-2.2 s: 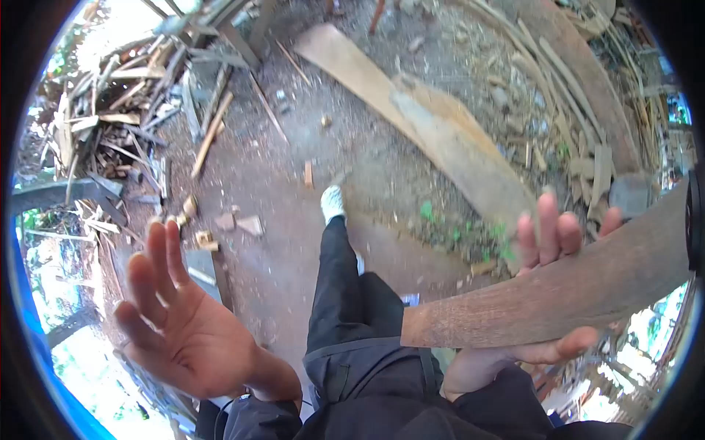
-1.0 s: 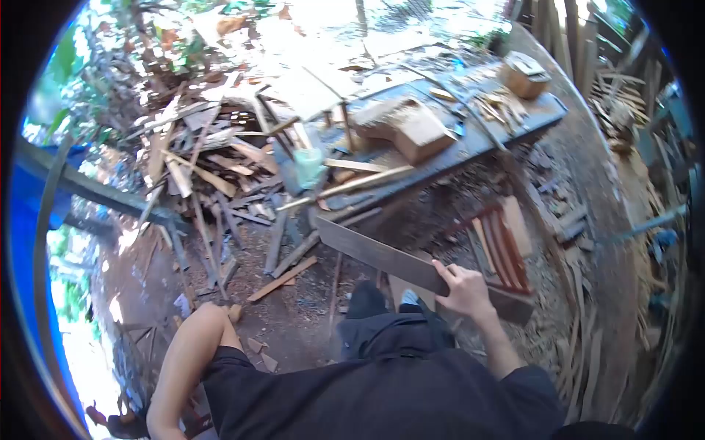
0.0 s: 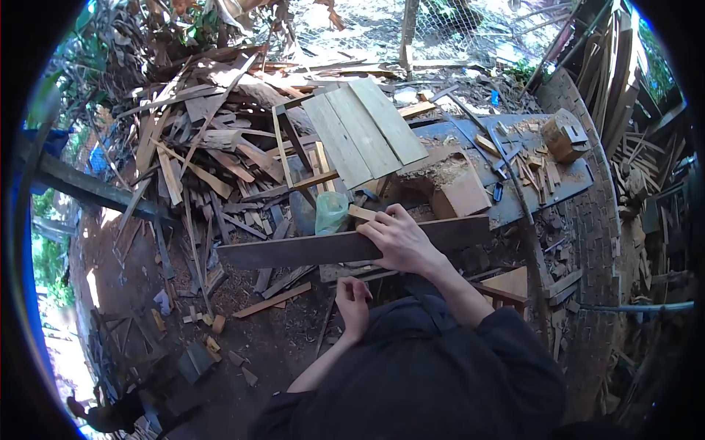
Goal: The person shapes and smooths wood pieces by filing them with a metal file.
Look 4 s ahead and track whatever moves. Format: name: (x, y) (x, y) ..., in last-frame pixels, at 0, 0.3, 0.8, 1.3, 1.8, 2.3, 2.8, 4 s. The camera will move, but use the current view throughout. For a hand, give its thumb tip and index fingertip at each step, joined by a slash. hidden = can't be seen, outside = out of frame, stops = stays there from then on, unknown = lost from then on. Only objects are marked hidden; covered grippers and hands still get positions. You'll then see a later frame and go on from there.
long dark wooden plank: (352, 246) (345, 206) (329, 168) (340, 169) (339, 168) (342, 168) (345, 168) (352, 165)
left hand: (363, 283)/(363, 291) (317, 218)/(313, 211) (300, 181)/(300, 179) (307, 185)/(305, 183) stops
right hand: (374, 257)/(362, 230) (365, 216)/(352, 188) (428, 137)/(423, 140) (418, 150)/(416, 142) (417, 152)/(412, 143) (418, 154)/(418, 142) (419, 153)/(419, 141) (418, 147)/(420, 139)

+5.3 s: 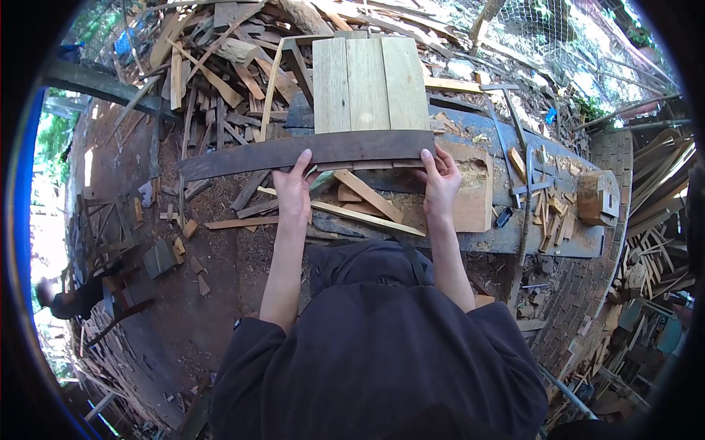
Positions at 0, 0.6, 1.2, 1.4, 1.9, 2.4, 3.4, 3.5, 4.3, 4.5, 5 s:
long dark wooden plank: (304, 148) (302, 150) (304, 148) (304, 148) (299, 149) (303, 151) (310, 149) (311, 149) (321, 120) (278, 134) (340, 184)
left hand: (306, 153)/(293, 145) (308, 153)/(299, 146) (306, 153)/(294, 145) (307, 152)/(295, 144) (301, 154)/(295, 150) (297, 165)/(288, 158) (309, 165)/(311, 147) (309, 165)/(310, 147) (305, 159)/(296, 143) (281, 158)/(270, 139) (321, 233)/(326, 196)
right hand: (425, 151)/(430, 144) (426, 150)/(431, 143) (426, 150)/(431, 144) (426, 151)/(431, 145) (426, 150)/(431, 145) (427, 150)/(431, 145) (427, 150)/(430, 144) (427, 150)/(430, 144) (448, 153)/(433, 148) (450, 165)/(458, 164) (405, 229)/(418, 205)

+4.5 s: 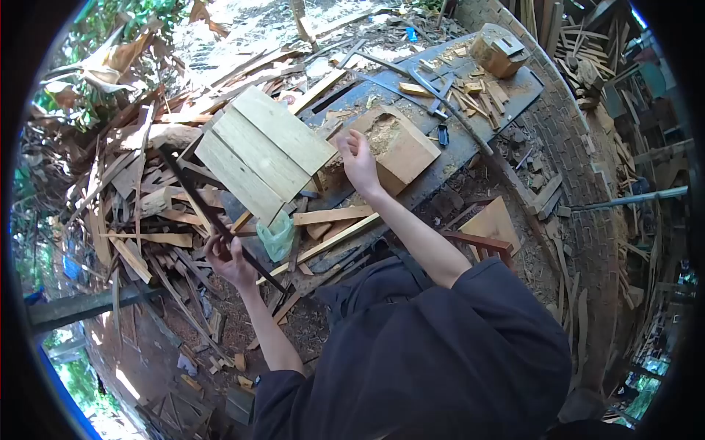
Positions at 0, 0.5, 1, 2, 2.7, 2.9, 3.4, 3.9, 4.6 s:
long dark wooden plank: (218, 225) (271, 215) (428, 133) (425, 136) (425, 134) (424, 135) (423, 136) (424, 135) (428, 142)
long curved metal blade tool with wooden handle: (452, 110) (452, 110) (452, 110) (452, 110) (452, 110) (447, 103) (471, 95) (438, 119) (442, 164)
left hand: (234, 240)/(217, 234) (287, 257)/(272, 232) (419, 155)/(414, 139) (425, 137)/(421, 134) (424, 136)/(421, 133) (424, 136)/(421, 134) (424, 135)/(420, 134) (424, 135)/(418, 135) (428, 140)/(423, 140)
right hand: (340, 136)/(350, 132) (343, 204)/(339, 181) (432, 123)/(438, 120) (444, 119)/(441, 124) (447, 112)/(455, 106) (446, 107)/(452, 105) (470, 103)/(469, 111) (442, 125)/(439, 129) (449, 175)/(447, 179)

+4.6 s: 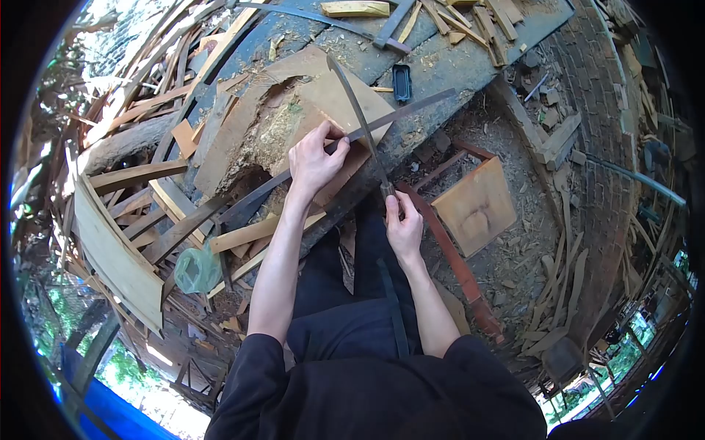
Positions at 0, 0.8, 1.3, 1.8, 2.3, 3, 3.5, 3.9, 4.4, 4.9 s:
long dark wooden plank: (346, 139) (343, 139) (340, 144) (337, 143) (334, 145) (332, 145) (330, 147) stops
long curved metal blade tool with wooden handle: (380, 170) (375, 182) (377, 182) (374, 179) (375, 172) (375, 184) stops
right hand: (389, 197)/(390, 194) (389, 208)/(391, 204) (390, 208)/(394, 203) (383, 202)/(389, 200) (383, 196)/(386, 191) (387, 209)/(389, 206) (385, 209)/(388, 207) (381, 204)/(388, 201) stops

